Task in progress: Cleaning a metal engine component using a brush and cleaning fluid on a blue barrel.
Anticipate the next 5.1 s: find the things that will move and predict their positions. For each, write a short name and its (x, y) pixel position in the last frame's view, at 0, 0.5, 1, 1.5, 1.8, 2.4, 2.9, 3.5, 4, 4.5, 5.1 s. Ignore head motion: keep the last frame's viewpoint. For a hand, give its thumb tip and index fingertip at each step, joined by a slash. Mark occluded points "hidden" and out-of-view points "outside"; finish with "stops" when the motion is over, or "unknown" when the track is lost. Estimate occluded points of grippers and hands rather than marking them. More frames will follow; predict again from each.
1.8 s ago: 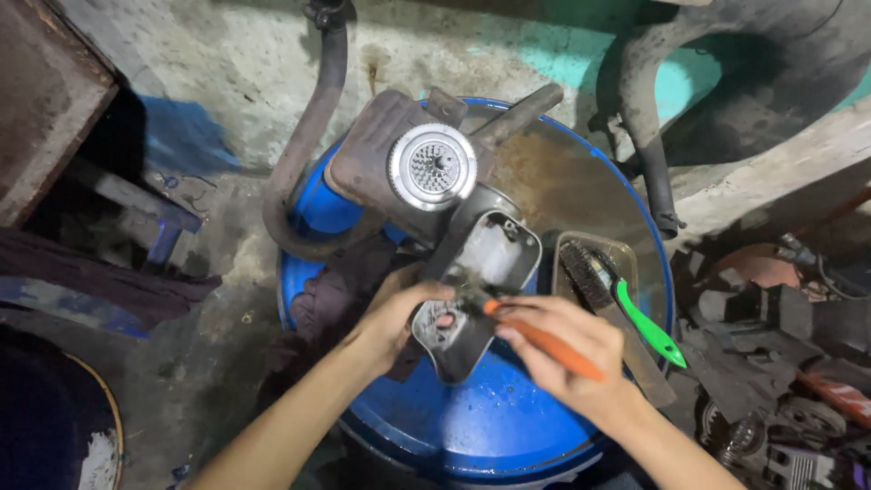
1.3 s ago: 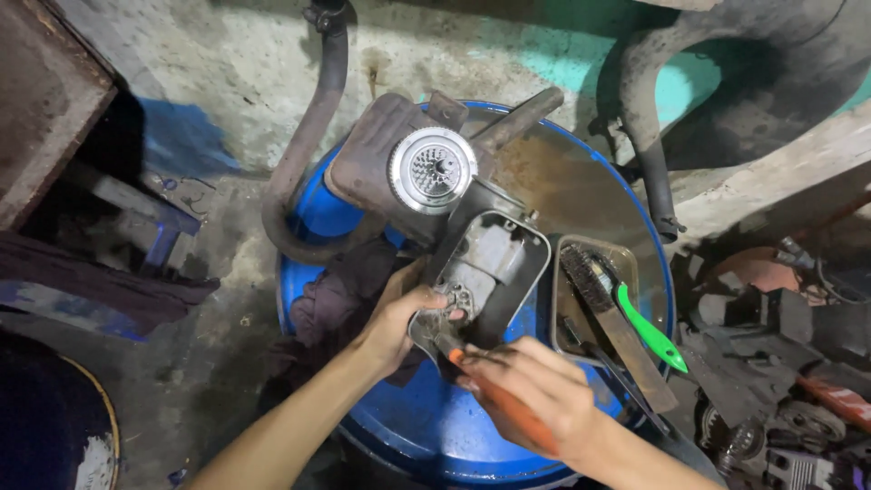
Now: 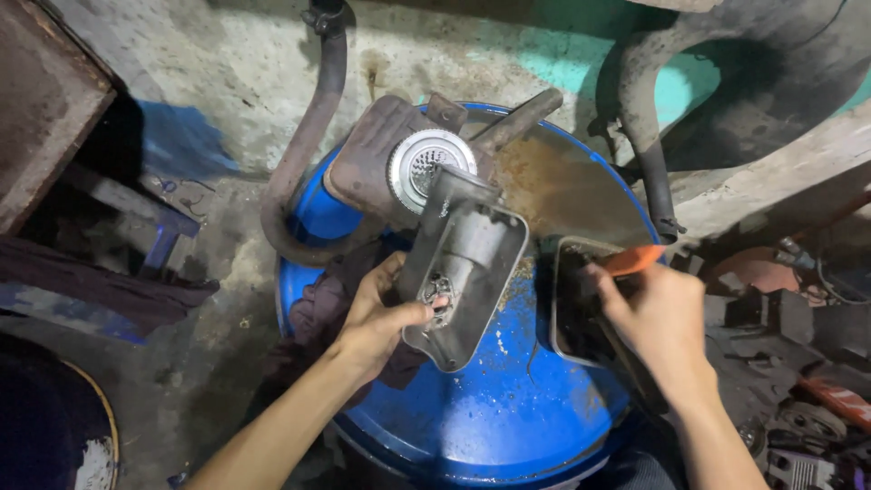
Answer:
silver metal engine component: (463, 269) (480, 321) (474, 315) (481, 329) (482, 340) (477, 340) (481, 341) (478, 356) (481, 361) (494, 353) (490, 332)
orange-handled paintbrush: (615, 269) (665, 324) (586, 338) (567, 304) (577, 298) (604, 289) (583, 307) (609, 282) (577, 262) stops
dark purple rag: (331, 313) (331, 313) (331, 313) (331, 313) (331, 313) (331, 313) (331, 313) (331, 313) (331, 313) (331, 313) (357, 323)
left hand: (443, 318)/(437, 278) (453, 337)/(467, 340) (447, 331)/(464, 337) (462, 338)/(469, 348) (489, 348)/(483, 365) (489, 345)/(490, 362) (493, 347)/(489, 362) (472, 351)/(469, 374) (475, 352)/(467, 380) (460, 344)/(475, 332) (386, 307)/(376, 310)
right hand: (597, 279)/(617, 282) (663, 317)/(658, 307) (568, 340)/(576, 338) (559, 299)/(556, 304) (570, 300)/(567, 301) (599, 287)/(599, 283) (573, 302)/(576, 307) (593, 278)/(602, 299) (576, 267)/(609, 262) (514, 399)/(497, 295) (508, 388)/(505, 294)

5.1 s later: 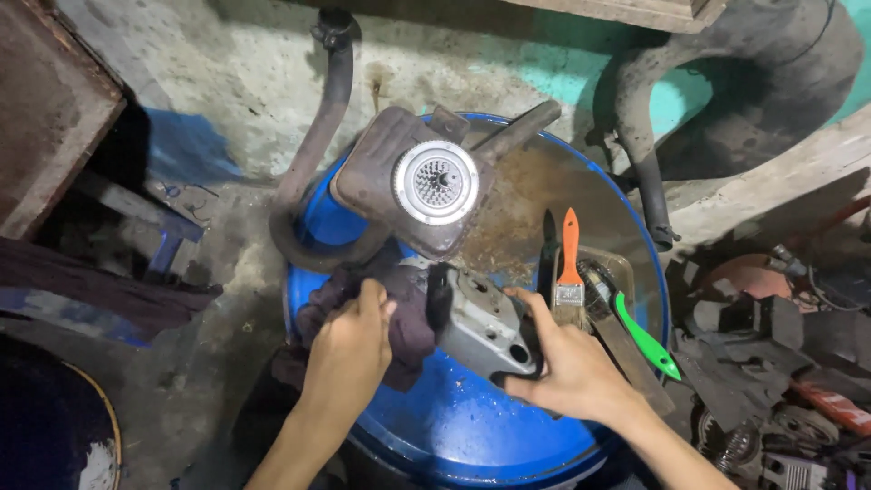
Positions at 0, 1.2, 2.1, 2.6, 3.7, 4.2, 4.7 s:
silver metal engine component: (490, 333) (461, 324) (455, 334) (461, 331) (484, 390) (488, 387) (463, 332)
dark purple rag: (365, 324) (374, 334) (366, 341) (379, 324) stops
left hand: (390, 309)/(380, 311) (472, 353)/(425, 328) (387, 316)/(383, 303) (474, 350)/(436, 354) (475, 357)/(479, 316) (470, 362)/(458, 322) (468, 369)/(413, 338)
right hand: (507, 387)/(504, 296) (465, 391)/(479, 326) (454, 388)/(478, 333) (482, 386)/(473, 327) (513, 341)/(519, 336) (470, 350)/(474, 326) (471, 355)/(488, 353)

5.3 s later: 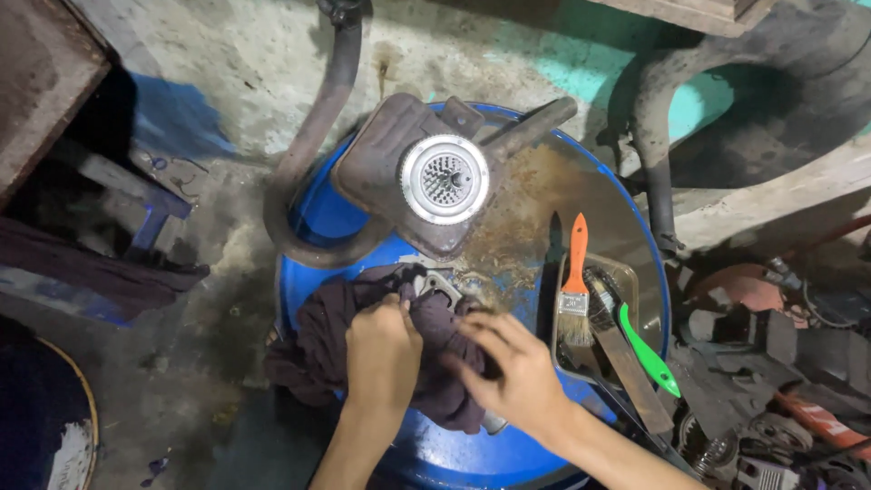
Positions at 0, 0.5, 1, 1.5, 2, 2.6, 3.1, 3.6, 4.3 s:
silver metal engine component: (449, 320) (472, 337) (468, 334) (464, 327) (473, 334) (457, 329) (455, 335) (450, 332) (446, 329)
dark purple rag: (381, 340) (372, 338) (373, 337) (374, 339) (378, 337) (374, 347) (378, 346) (370, 342) (362, 341)
left hand: (401, 306)/(403, 315) (447, 291)/(449, 265) (429, 322)/(426, 294) (416, 299)/(410, 273) (411, 321)/(426, 291) (423, 339)/(405, 353) (435, 390)/(428, 369) (458, 406)/(430, 359) (459, 408)/(432, 363)
right hand: (445, 361)/(456, 329) (460, 375)/(458, 370) (465, 371)/(463, 364) (463, 371)/(456, 360) (466, 368)/(458, 360) (478, 398)/(481, 384) (493, 334)/(491, 322) (460, 368)/(459, 354) (461, 360)/(451, 351)

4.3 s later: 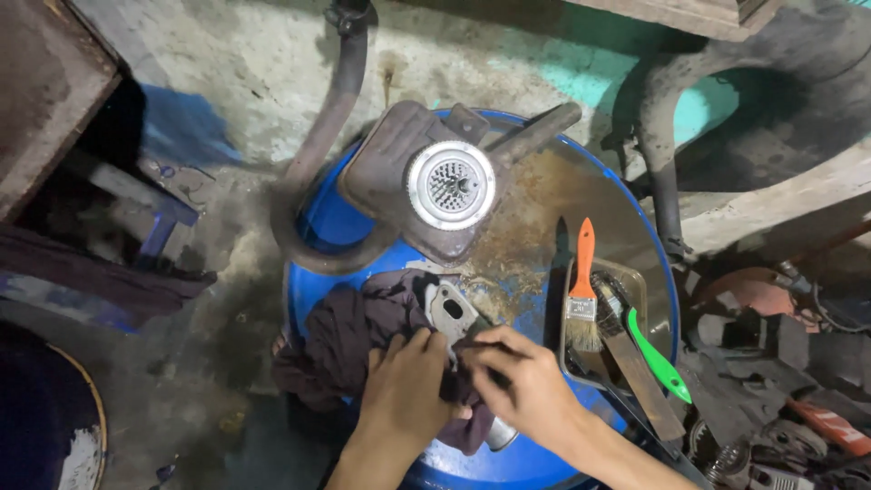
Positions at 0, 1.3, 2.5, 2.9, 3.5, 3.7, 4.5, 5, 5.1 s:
silver metal engine component: (457, 333) (454, 337) (454, 341) (459, 341) (458, 341) (462, 340) (467, 347) stops
left hand: (472, 413)/(443, 368) (475, 406)/(440, 358) (476, 408)/(439, 363) (463, 416)/(440, 372) (472, 420)/(435, 370) (462, 419)/(437, 371) (467, 426)/(439, 379) (458, 422)/(442, 372) (452, 415)/(444, 372)
right hand: (473, 365)/(463, 356) (480, 329)/(488, 331) (470, 336)/(466, 330) (477, 384)/(470, 380) (476, 367)/(482, 361) (478, 391)/(475, 384) (514, 382)/(509, 381) (497, 439)/(493, 393) (480, 443)/(485, 402)

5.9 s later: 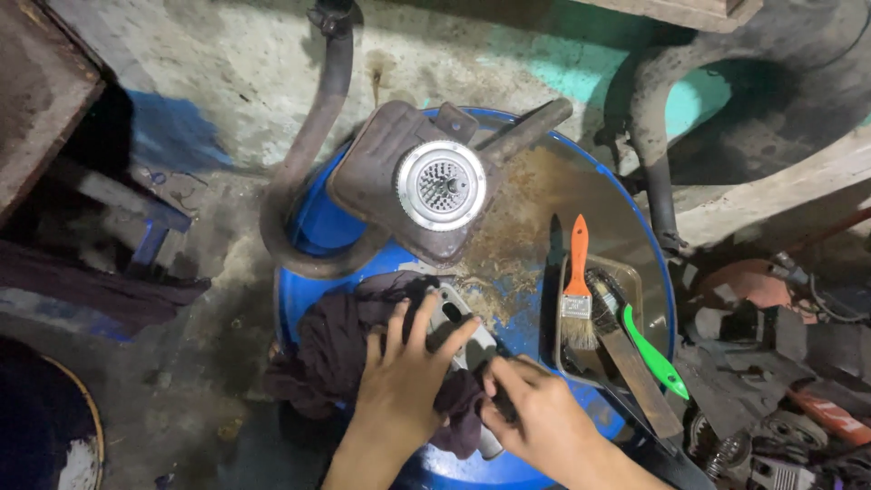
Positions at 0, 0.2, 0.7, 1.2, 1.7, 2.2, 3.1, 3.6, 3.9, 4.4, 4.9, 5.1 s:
silver metal engine component: (468, 347) (471, 347) (468, 349) (455, 346) (450, 340) (451, 334) (457, 343) (461, 340) (464, 340) (465, 337) stops
left hand: (445, 418)/(474, 322) (425, 399)/(473, 323) (463, 449)/(469, 324) (404, 383)/(405, 368) (439, 378)/(447, 334) (450, 371)/(454, 367) (430, 357)/(452, 323) (428, 380)/(456, 324) (424, 381)/(455, 322) (431, 378)/(451, 331) (426, 379)/(455, 323) (429, 377)/(457, 322)
right hand: (491, 402)/(494, 397) (470, 411)/(472, 412) (483, 440)/(508, 420) (492, 384)/(518, 387) (459, 384)/(469, 376) (464, 390)/(472, 373) (485, 370)/(480, 357) (462, 391)/(455, 366) (469, 385)/(472, 374) (454, 374)/(469, 367) (469, 381)/(475, 370) (489, 408)/(469, 380)

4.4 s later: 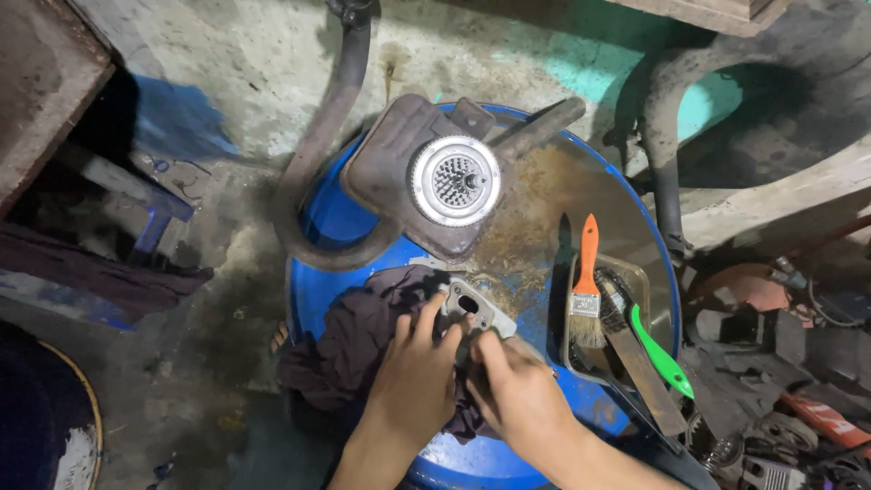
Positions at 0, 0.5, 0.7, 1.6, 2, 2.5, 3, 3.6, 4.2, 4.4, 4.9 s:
silver metal engine component: (479, 333) (481, 333) (485, 330) (480, 331) (485, 336) (491, 331) (497, 340) (521, 367) (560, 407) (653, 443) (653, 443)
dark purple rag: (376, 346) (376, 347) (377, 345) (380, 348) (385, 346) (383, 344) (382, 348) (388, 353) (409, 366) (455, 382) (466, 373)
left hand: (445, 373)/(465, 327) (439, 375)/(469, 320) (442, 372)/(471, 319) (434, 365)/(470, 318) (447, 370)/(471, 315) (442, 369)/(472, 317) (441, 372)/(473, 317) (447, 413)/(481, 394) (434, 403)/(468, 387) (464, 347)/(470, 339) (526, 367)/(508, 303)
right hand: (468, 371)/(483, 364) (483, 378)/(489, 366) (501, 404)/(482, 376) (488, 378)/(477, 373) (525, 367)/(555, 371) (498, 390)/(492, 380) (499, 399)/(498, 400) (556, 447)/(542, 431) (571, 407)/(549, 394) (571, 396)/(557, 358) (566, 370)/(562, 332)

